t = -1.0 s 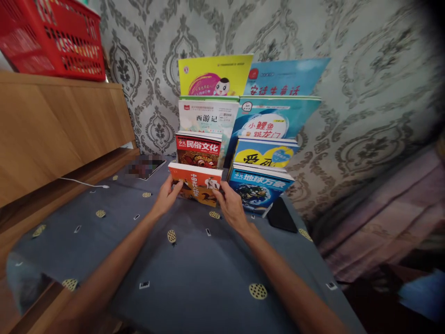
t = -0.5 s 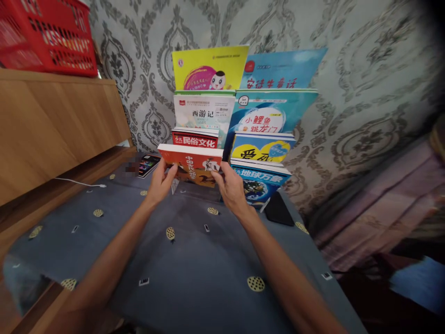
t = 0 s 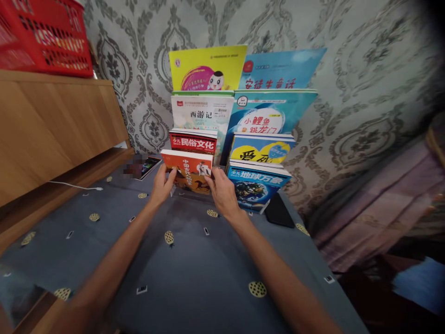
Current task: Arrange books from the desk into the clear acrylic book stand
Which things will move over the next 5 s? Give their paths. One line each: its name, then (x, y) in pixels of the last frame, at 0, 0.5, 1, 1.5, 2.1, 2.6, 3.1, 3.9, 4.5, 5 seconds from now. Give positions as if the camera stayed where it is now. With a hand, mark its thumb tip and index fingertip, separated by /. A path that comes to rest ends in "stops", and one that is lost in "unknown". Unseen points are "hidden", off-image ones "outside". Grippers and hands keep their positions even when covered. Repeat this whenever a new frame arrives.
black animal book with lion cover: (146, 168) (146, 168) (146, 168) (146, 168) (146, 168) (146, 168) (146, 168) (146, 168) (146, 168) (136, 164)
left hand: (175, 168)/(176, 166) (174, 166)/(173, 163) (175, 165)/(175, 166) (176, 165)/(175, 165) (175, 165)/(175, 165) (177, 164)/(170, 153) (178, 164)/(170, 152) (165, 156)/(164, 144) (151, 176)/(144, 170) (148, 176)/(145, 172)
right hand: (206, 176)/(205, 176) (211, 178)/(210, 171) (205, 183)/(209, 170) (206, 183)/(210, 169) (208, 185)/(211, 167) (207, 184)/(211, 167) (207, 183)/(211, 165) (206, 180)/(193, 168) (176, 233)/(166, 231) (177, 233)/(169, 236)

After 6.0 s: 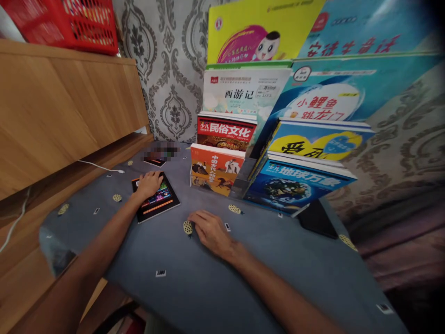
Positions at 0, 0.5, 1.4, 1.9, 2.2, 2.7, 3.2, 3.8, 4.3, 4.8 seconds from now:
black animal book with lion cover: (155, 196) (194, 260) (248, 275) (283, 288) stops
left hand: (162, 176)/(161, 173) (213, 233)/(218, 218) (225, 223)/(233, 219) (258, 229)/(265, 225) (243, 236)/(253, 237) (242, 242)/(255, 240) (247, 245)/(255, 241) (247, 246)/(252, 242) (274, 257)/(279, 249) outside
right hand: (196, 223)/(186, 224) (225, 221)/(214, 211) (236, 253)/(232, 232) (276, 261)/(264, 239) (276, 258)/(264, 239) (246, 251)/(234, 221) (295, 255)/(275, 235) (310, 253)/(291, 234) stops

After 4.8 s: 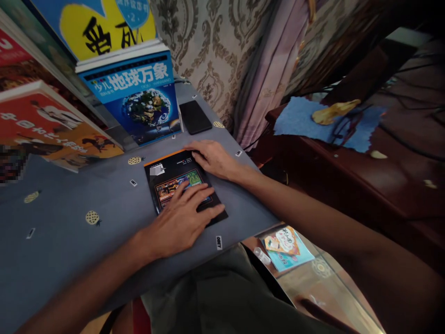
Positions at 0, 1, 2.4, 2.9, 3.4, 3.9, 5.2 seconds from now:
black animal book with lion cover: (183, 190) (183, 190) (183, 190) (183, 190) (183, 190) (179, 197) (173, 194)
left hand: (206, 214)/(223, 206) (165, 200)/(174, 186) (162, 200)/(175, 183) (161, 200)/(172, 184) (178, 198)/(176, 188) (178, 203)/(177, 182) (196, 184)/(189, 177)
right hand: (193, 152)/(183, 149) (179, 263)/(167, 263) unknown

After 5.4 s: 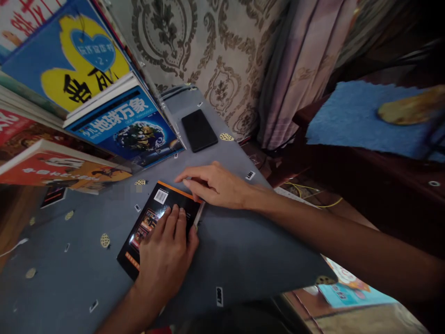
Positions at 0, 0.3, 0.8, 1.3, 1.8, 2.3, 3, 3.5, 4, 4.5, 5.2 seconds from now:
black animal book with lion cover: (160, 234) (160, 234) (156, 239) (154, 238) (149, 239) (152, 231) (148, 237) (148, 237) (148, 237) (148, 237) (151, 232)
left hand: (190, 222)/(185, 210) (192, 222)/(183, 209) (186, 228)/(183, 214) (188, 229)/(183, 214) (142, 248)/(149, 228) (148, 290)/(149, 253) (139, 290)/(150, 268) (141, 286)/(153, 271) (138, 292)/(153, 270) (138, 295)/(155, 273) (142, 246)/(142, 230)
right hand: (186, 181)/(173, 184) (184, 189)/(176, 193) (185, 190)/(173, 193) (185, 208)/(178, 208) (179, 204)/(173, 203) (173, 193)/(170, 191) (156, 276)/(158, 264) (157, 277)/(159, 264) (163, 277)/(163, 269) (166, 292)/(160, 283) (172, 225)/(169, 220)

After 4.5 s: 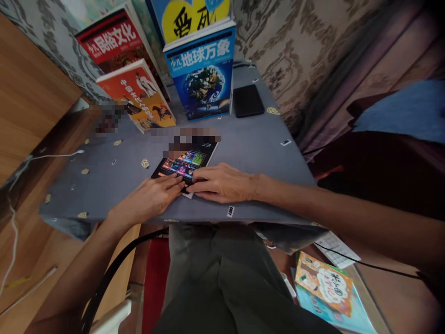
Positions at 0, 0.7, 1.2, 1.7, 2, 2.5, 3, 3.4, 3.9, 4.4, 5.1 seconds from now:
black animal book with lion cover: (186, 164) (188, 162) (187, 164) (180, 162) (174, 171) (170, 210) (166, 224) (153, 191) (164, 175) (181, 163) (180, 158)
left hand: (174, 192)/(185, 188) (180, 168)/(181, 160) (192, 169)/(180, 151) (194, 157)/(200, 143) (198, 177)/(212, 171) (194, 260)/(204, 210) (157, 248)/(173, 228) (138, 226)/(144, 204) (135, 181)/(142, 176) (160, 159)/(167, 155) (167, 142)/(171, 140)
right hand: (196, 194)/(190, 192) (209, 159)/(205, 159) (213, 151)/(212, 143) (199, 207)/(191, 193) (189, 204)/(179, 204) (195, 192)/(185, 178) (204, 214)/(189, 198) (179, 166)/(170, 148) (179, 146)/(174, 141) (183, 136)/(178, 134) (180, 147)/(173, 147)

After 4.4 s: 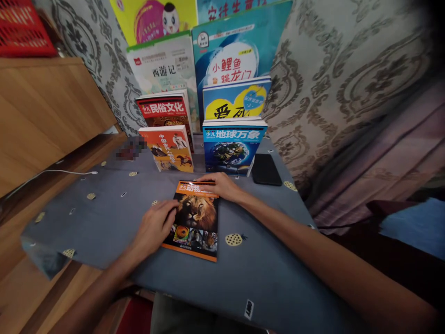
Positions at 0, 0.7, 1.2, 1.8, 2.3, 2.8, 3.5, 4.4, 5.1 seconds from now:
black animal book with lion cover: (194, 219) (195, 213) (195, 213) (195, 213) (195, 213) (195, 213) (195, 213) (185, 220) (186, 214)
left hand: (174, 209)/(181, 204) (182, 189)/(187, 187) (183, 188)/(186, 187) (182, 190)/(187, 187) (195, 197)/(204, 192) (202, 215)/(221, 216) (212, 250)/(218, 238) (208, 220)/(201, 211) (211, 220)/(207, 214)
right hand: (200, 187)/(195, 183) (195, 198)/(187, 195) (212, 188)/(205, 190) (212, 185)/(208, 187) (213, 185)/(208, 188) (214, 184)/(209, 187) (214, 186)/(211, 191) (214, 182)/(211, 191) (214, 184)/(216, 198)

